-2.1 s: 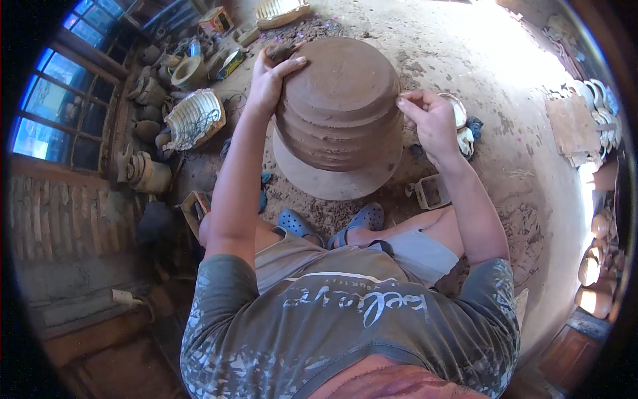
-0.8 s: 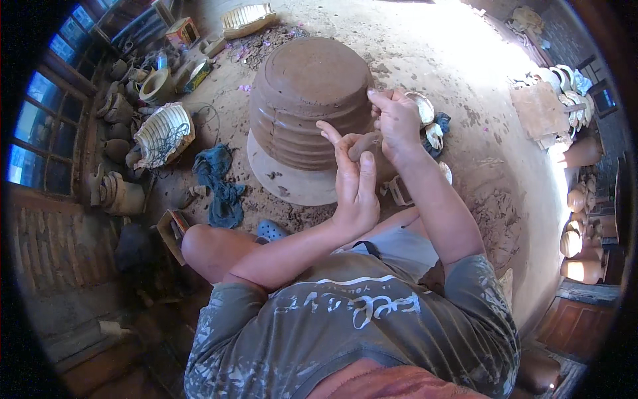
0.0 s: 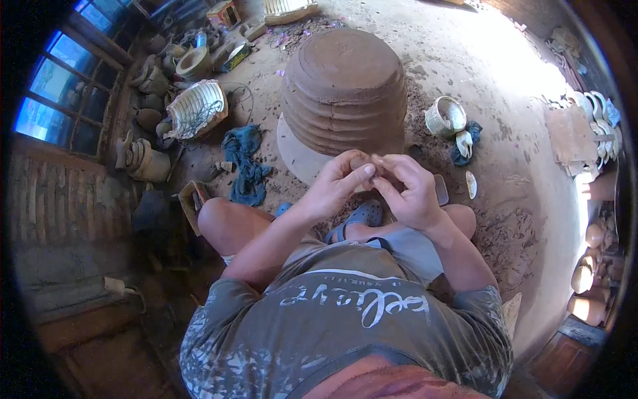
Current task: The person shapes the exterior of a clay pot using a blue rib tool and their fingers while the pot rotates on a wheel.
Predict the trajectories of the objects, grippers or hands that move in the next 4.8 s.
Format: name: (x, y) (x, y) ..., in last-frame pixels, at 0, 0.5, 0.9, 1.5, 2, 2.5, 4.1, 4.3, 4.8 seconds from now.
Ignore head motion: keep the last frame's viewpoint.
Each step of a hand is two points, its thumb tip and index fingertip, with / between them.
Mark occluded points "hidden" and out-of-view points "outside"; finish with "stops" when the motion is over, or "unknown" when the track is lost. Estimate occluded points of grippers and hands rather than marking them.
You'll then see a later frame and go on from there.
round pottery wheel: (319, 166) (348, 174) (341, 174) (336, 170) (339, 168) (344, 171) (336, 168) (336, 168) (348, 177)
small lump of clay: (361, 164) (265, 78) (275, 83) (277, 68) (270, 72) (272, 86) (353, 164) (357, 164) (288, 82)
small thin scraping tool: (376, 160) (415, 146) (381, 126) (356, 114) (375, 111) hidden hidden hidden (382, 131)
left hand: (374, 164)/(375, 176) (281, 80)/(275, 72) (278, 77)/(273, 71) (285, 64)/(279, 61) (278, 71)/(277, 64) (279, 83)/(273, 77) (355, 161)/(353, 169) (366, 169)/(362, 171) (302, 80)/(287, 72)
right hand: (379, 178)/(379, 166) (411, 153)/(411, 145) (384, 132)/(385, 123) (359, 117)/(370, 118) (378, 109)/(396, 112) (401, 111)/(397, 86) (361, 178)/(358, 158) (371, 177)/(372, 164) (383, 136)/(386, 131)

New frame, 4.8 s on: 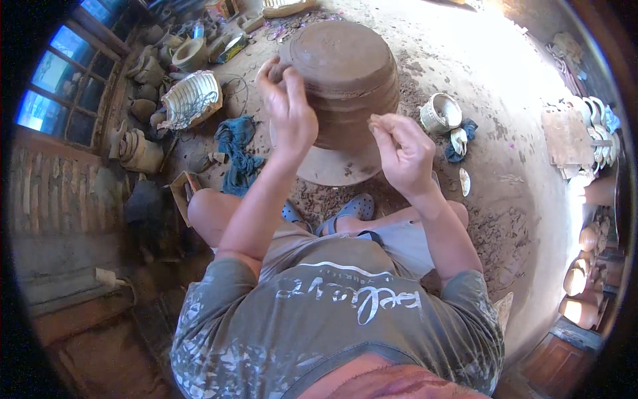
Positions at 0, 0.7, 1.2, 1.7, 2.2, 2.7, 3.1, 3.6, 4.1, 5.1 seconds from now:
round pottery wheel: (337, 167) (324, 163) (322, 157) (326, 157) (325, 160) (323, 165) (308, 161) (308, 161) (308, 161) (327, 163)
small lump of clay: (278, 72) (283, 45) (286, 33) (287, 32) (285, 38) (281, 50) (285, 123) (338, 151) (279, 113) (268, 54)
small thin scraping tool: (372, 122) (327, 97) (338, 100) (372, 95) (357, 100) (322, 96) (333, 118) (345, 144) (363, 116) (334, 98)
left hand: (292, 69)/(278, 62) (316, 52)/(283, 40) (307, 41)/(302, 19) (308, 40)/(305, 19) (302, 40)/(291, 29) (279, 51)/(288, 43) (290, 118)/(298, 117) (348, 151)/(350, 161) (288, 114)/(286, 99) (276, 54)/(278, 50)
right hand: (374, 126)/(376, 121) (335, 104)/(332, 98) (350, 105)/(347, 101) (381, 101)/(379, 95) (363, 104)/(364, 100) (329, 102)/(333, 102) (306, 140)/(306, 125) (354, 165)/(349, 147) (367, 126)/(367, 114) (344, 104)/(341, 100)

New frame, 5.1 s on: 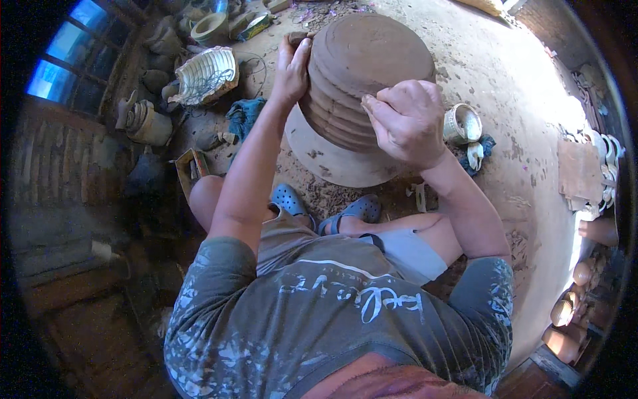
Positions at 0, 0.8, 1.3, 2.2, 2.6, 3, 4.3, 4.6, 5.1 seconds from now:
small lump of clay: (296, 39) (305, 35) (296, 52) (306, 113) (286, 80) (285, 85) (296, 97) (286, 67) (298, 38)
small thin scraping tool: (364, 101) (403, 106) (393, 105) (414, 114) (423, 118) hidden (355, 101) (352, 101) (394, 107)
left hand: (306, 40)/(308, 37) (309, 37)/(316, 34) (303, 52)/(303, 46) (311, 117)/(298, 96) (324, 115)/(288, 64) (330, 121)/(287, 67) (312, 95)/(296, 81) (298, 67)/(296, 56) (307, 43)/(308, 36)
right hand: (374, 109)/(372, 105) (409, 115)/(407, 108) (397, 111)/(398, 106) (339, 112)/(341, 107) (424, 122)/(420, 120) (425, 94)/(426, 75) (362, 110)/(363, 108) (361, 113)/(366, 112) (407, 117)/(402, 108)

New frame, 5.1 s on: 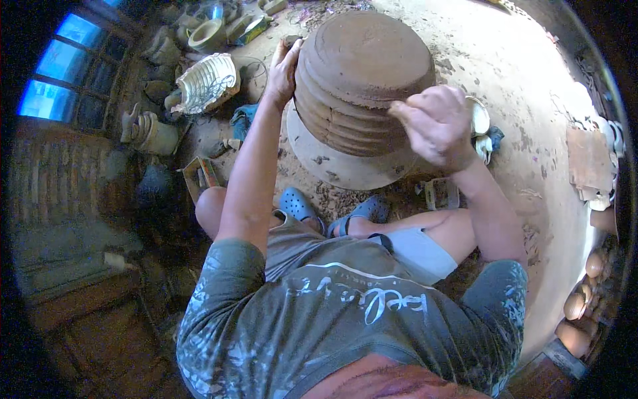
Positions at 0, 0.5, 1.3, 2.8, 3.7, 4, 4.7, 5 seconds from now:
small lump of clay: (291, 42) (279, 67) (304, 126) (267, 58) (332, 152) (297, 91) (295, 59) (296, 57)
small thin scraping tool: (392, 108) (402, 124) hidden hidden (390, 158) (366, 122) (365, 108) (423, 108)
left hand: (300, 47)/(302, 39) (280, 63)/(287, 58) (313, 133)/(295, 109) (274, 49)/(285, 56) (332, 150)/(337, 138) (301, 94)/(296, 77) (300, 59)/(301, 50) (300, 57)/(303, 50)
right hand: (407, 117)/(400, 109) (405, 123)/(420, 83) (365, 132)/(373, 124) (441, 126)/(445, 121) (391, 167)/(394, 157) (372, 129)/(375, 126) (373, 114)/(373, 111) (419, 115)/(421, 106)

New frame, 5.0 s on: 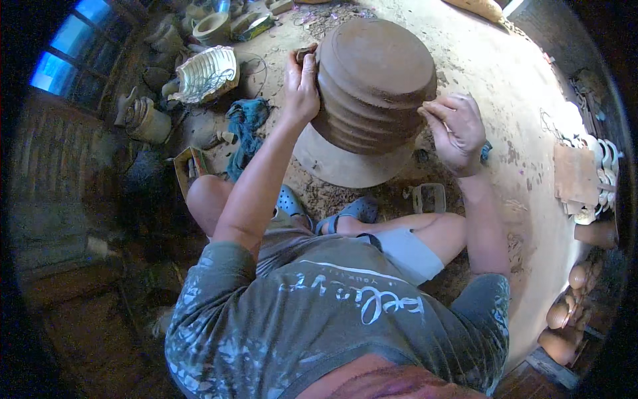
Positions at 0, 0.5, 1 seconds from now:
small lump of clay: (304, 54) (308, 47) (299, 79)
small thin scraping tool: (421, 109) (384, 113) (363, 101)
left hand: (308, 54)/(311, 48) (303, 41)/(314, 41) (302, 82)/(304, 73)
right hand: (417, 116)/(420, 107) (390, 119)/(390, 113) (369, 105)/(371, 101)

